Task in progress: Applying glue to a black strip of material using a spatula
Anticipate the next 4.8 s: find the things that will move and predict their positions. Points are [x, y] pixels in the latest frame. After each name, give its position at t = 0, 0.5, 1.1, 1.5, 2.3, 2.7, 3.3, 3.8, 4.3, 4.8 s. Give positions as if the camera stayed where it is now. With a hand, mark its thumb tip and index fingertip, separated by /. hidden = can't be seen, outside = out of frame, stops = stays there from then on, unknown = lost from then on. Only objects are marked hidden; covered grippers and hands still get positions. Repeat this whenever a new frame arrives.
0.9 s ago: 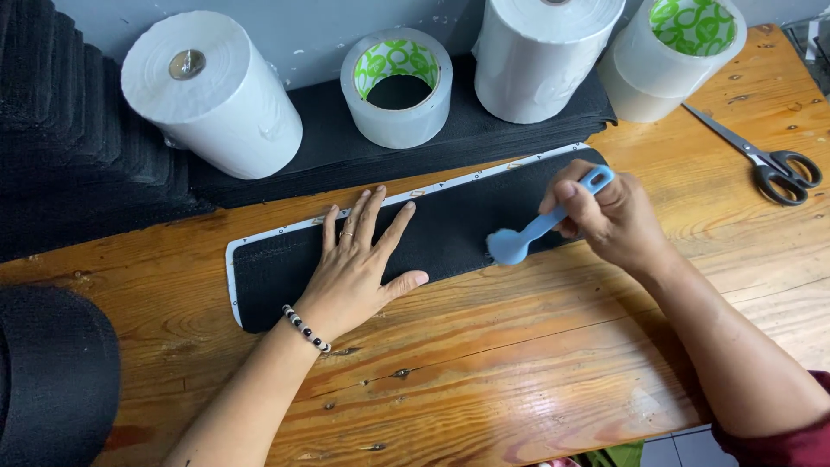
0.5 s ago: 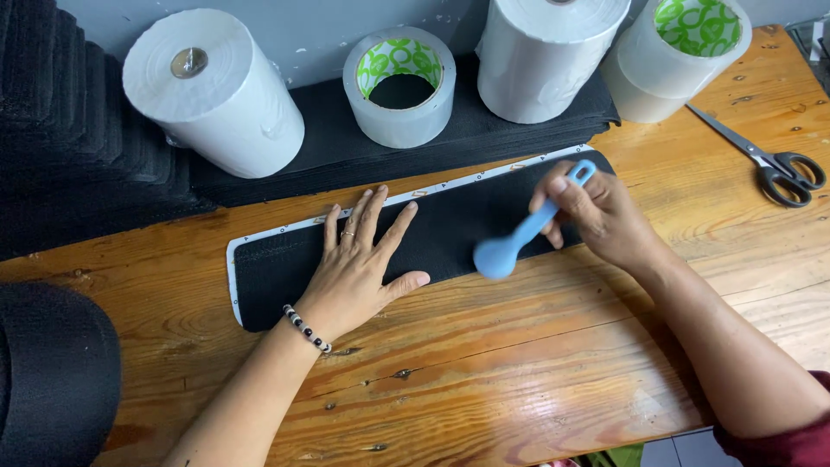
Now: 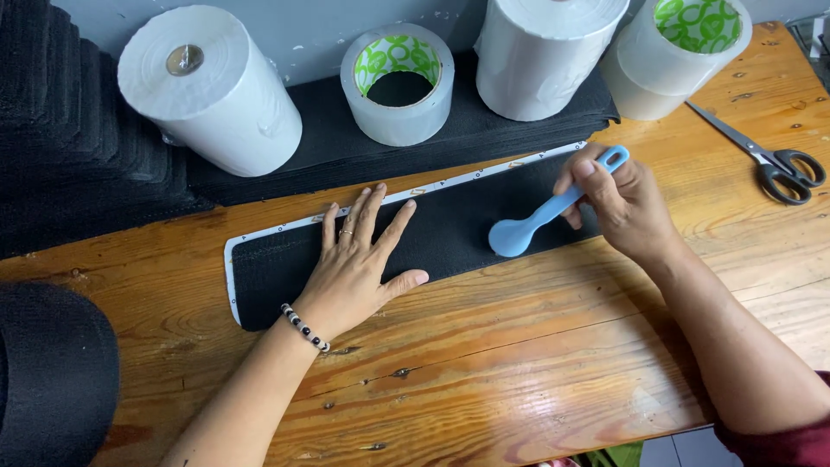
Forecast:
light blue plastic brush: [549, 211] [520, 233] [529, 223] [552, 218] [542, 215] [518, 230] [519, 226] [530, 219] [519, 237] [509, 237]
right hand: [581, 164]/[560, 186] [541, 190]/[527, 216] [555, 167]/[538, 195] [570, 166]/[557, 191] [564, 164]/[547, 190] [540, 180]/[523, 203] [544, 173]/[524, 199] [554, 168]/[534, 191] [536, 190]/[526, 213] [526, 197]/[515, 219]

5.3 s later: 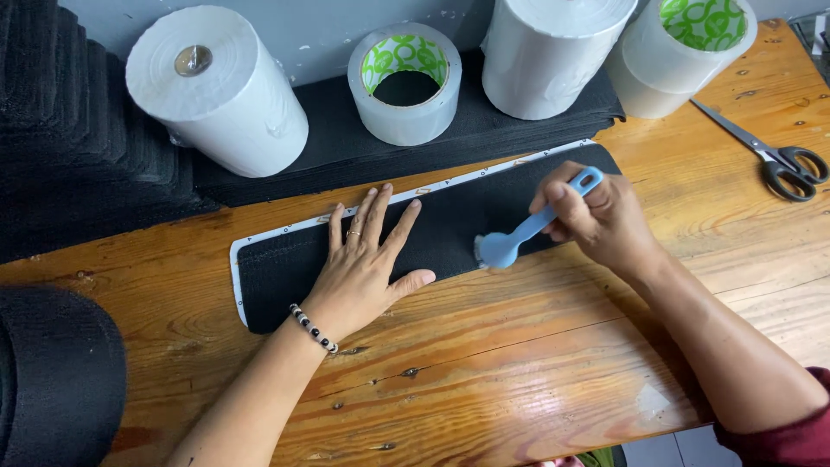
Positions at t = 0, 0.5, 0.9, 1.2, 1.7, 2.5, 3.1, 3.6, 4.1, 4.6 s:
light blue plastic brush: [532, 227] [552, 213] [536, 236] [526, 243] [538, 240] [528, 246] [543, 183] [536, 175] stops
left hand: [434, 275]/[418, 202] [434, 275]/[417, 201] [434, 275]/[418, 202] [434, 276]/[418, 202] [435, 275]/[417, 203] [431, 277]/[419, 203] [430, 275]/[419, 203] [451, 269]/[460, 257] [484, 254]/[488, 243] [453, 254]/[499, 243]
right hand: [552, 186]/[540, 208] [570, 180]/[553, 201] [553, 203]/[542, 221] [541, 215]/[530, 230] [549, 214]/[541, 228] [550, 213]/[541, 233] [587, 142]/[560, 167] [582, 137]/[550, 154] [580, 137]/[549, 155] [581, 136]/[548, 162]

